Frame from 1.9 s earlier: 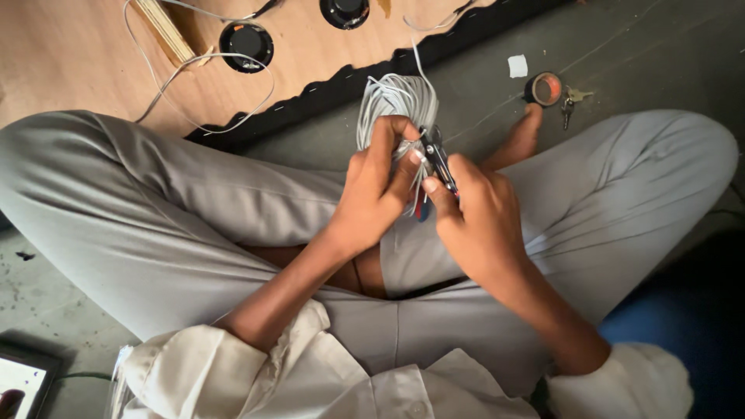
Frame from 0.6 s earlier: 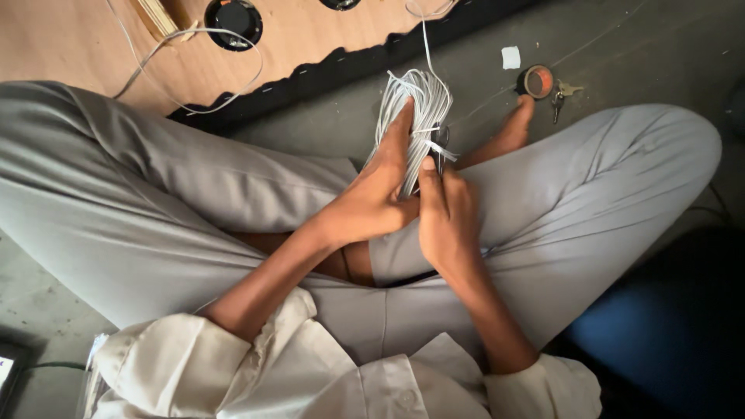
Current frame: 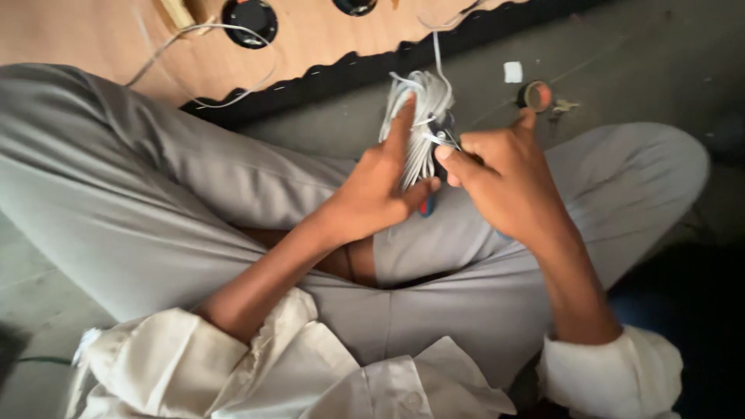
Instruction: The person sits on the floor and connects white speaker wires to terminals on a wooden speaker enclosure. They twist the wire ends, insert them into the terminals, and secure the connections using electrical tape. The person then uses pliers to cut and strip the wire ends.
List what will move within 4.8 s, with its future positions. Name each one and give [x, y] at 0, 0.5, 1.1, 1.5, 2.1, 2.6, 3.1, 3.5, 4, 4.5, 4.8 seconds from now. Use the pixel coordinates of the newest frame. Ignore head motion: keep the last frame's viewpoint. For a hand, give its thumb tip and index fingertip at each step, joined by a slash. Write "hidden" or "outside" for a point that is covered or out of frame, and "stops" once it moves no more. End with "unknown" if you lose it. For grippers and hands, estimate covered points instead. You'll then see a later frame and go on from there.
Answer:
coil of white wire: [416, 121] [412, 116] [439, 129] [542, 109] [549, 121] [562, 106] stops
red and blue handled wire cutters: [461, 151] [461, 192] [494, 216] [568, 219] [555, 271] [616, 356] [576, 207] [570, 181] [576, 182] [569, 182] [574, 187]
left hand: [423, 189]/[405, 101] [426, 175]/[406, 89] [441, 185]/[438, 107] [527, 146]/[526, 110] [505, 129]/[511, 109] [522, 119]/[538, 95] [535, 116]/[554, 93] [537, 104]/[555, 84] [543, 105]/[561, 84] [545, 105]/[558, 85] [544, 108]/[551, 94]
right hand: [441, 155]/[457, 179] [440, 201]/[426, 168] [474, 224]/[479, 237] [539, 199]/[535, 220] [518, 263]/[517, 282] [567, 324]/[557, 319] [568, 187]/[519, 184] [568, 166]/[522, 168] [563, 165]/[532, 175] [558, 173]/[524, 180] [551, 179]/[537, 193]

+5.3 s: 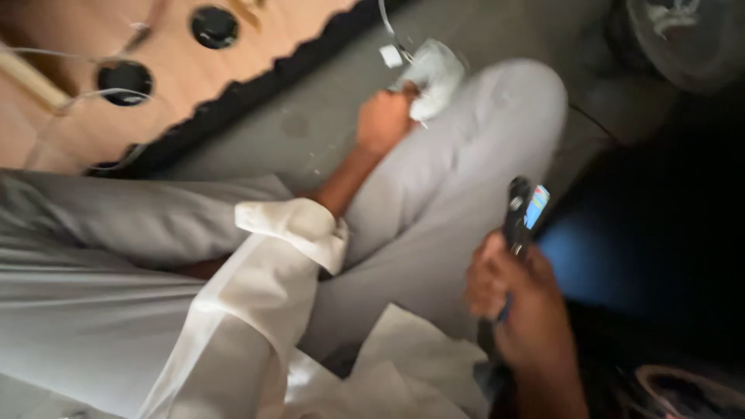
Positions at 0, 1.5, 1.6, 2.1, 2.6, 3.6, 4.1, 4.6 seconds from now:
coil of white wire: [431, 79] [55, 99] [65, 101] [82, 130] outside [142, 233] [261, 211] [206, 189]
red and blue handled wire cutters: [513, 239] [317, 155] stops
left hand: [415, 116]/[414, 90] [23, 88]/[17, 69] [36, 92]/[33, 72] [113, 151]/[104, 120] outside outside/[36, 293] [159, 313]/[146, 257] [51, 195]/[63, 202]
right hand: [484, 236]/[479, 247] [231, 73]/[220, 26] [212, 63]/[194, 13] [114, 61]/[127, 58] outside [248, 205]/[203, 93] [324, 151]/[316, 61] [321, 128]/[288, 65]

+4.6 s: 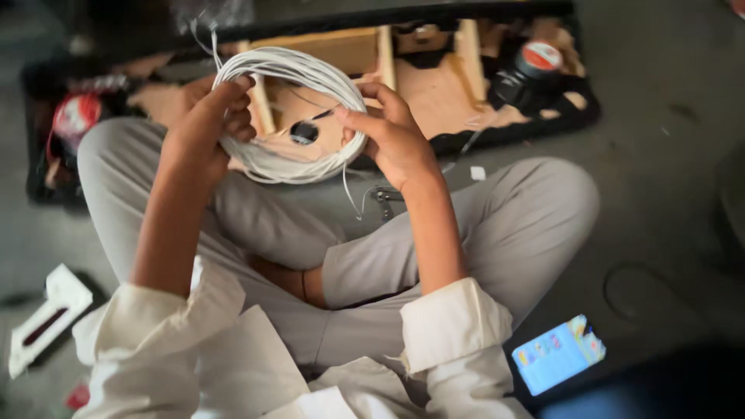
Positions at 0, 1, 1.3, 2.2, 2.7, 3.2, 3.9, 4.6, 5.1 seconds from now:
coil of white wire: [290, 115] [238, 101] [243, 105] [242, 100] [225, 85] [237, 93] [252, 92] stops
red and blue handled wire cutters: [388, 200] [388, 200] [388, 200] [379, 168] [348, 152] [318, 145] [307, 123] [299, 122] [310, 128]
left hand: [246, 86]/[247, 92] [216, 97]/[187, 83] [277, 113]/[266, 105] [277, 114]/[268, 94] [254, 83]/[258, 79] [272, 103]/[269, 83] [287, 112]/[281, 97] [292, 112]/[283, 104] [293, 115]/[283, 103]
right hand: [347, 112]/[351, 91] [375, 146]/[396, 151] [370, 194]/[397, 169] [375, 187]/[392, 150] [351, 170]/[350, 148] [316, 147]/[314, 144] [301, 118]/[292, 122] [298, 136]/[302, 116] [298, 117]/[297, 121]

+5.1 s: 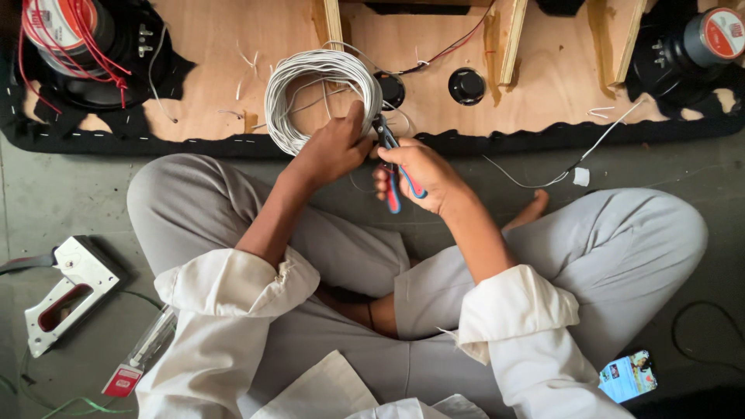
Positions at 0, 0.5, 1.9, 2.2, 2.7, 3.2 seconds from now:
coil of white wire: [322, 102] [320, 92] [302, 86] [299, 88] [302, 90] [305, 91]
red and blue handled wire cutters: [393, 165] [378, 174] [402, 202] [359, 171] [356, 157] [367, 151]
left hand: [370, 138]/[357, 117] [350, 131]/[353, 105] [341, 122]/[332, 101] [343, 119]/[329, 101] [340, 120]/[334, 97] [343, 121]/[335, 104]
right hand: [380, 151]/[377, 153] [363, 180]/[370, 184] [398, 212]/[401, 199] [353, 165]/[339, 162] [357, 141]/[333, 149] [361, 131]/[350, 145]

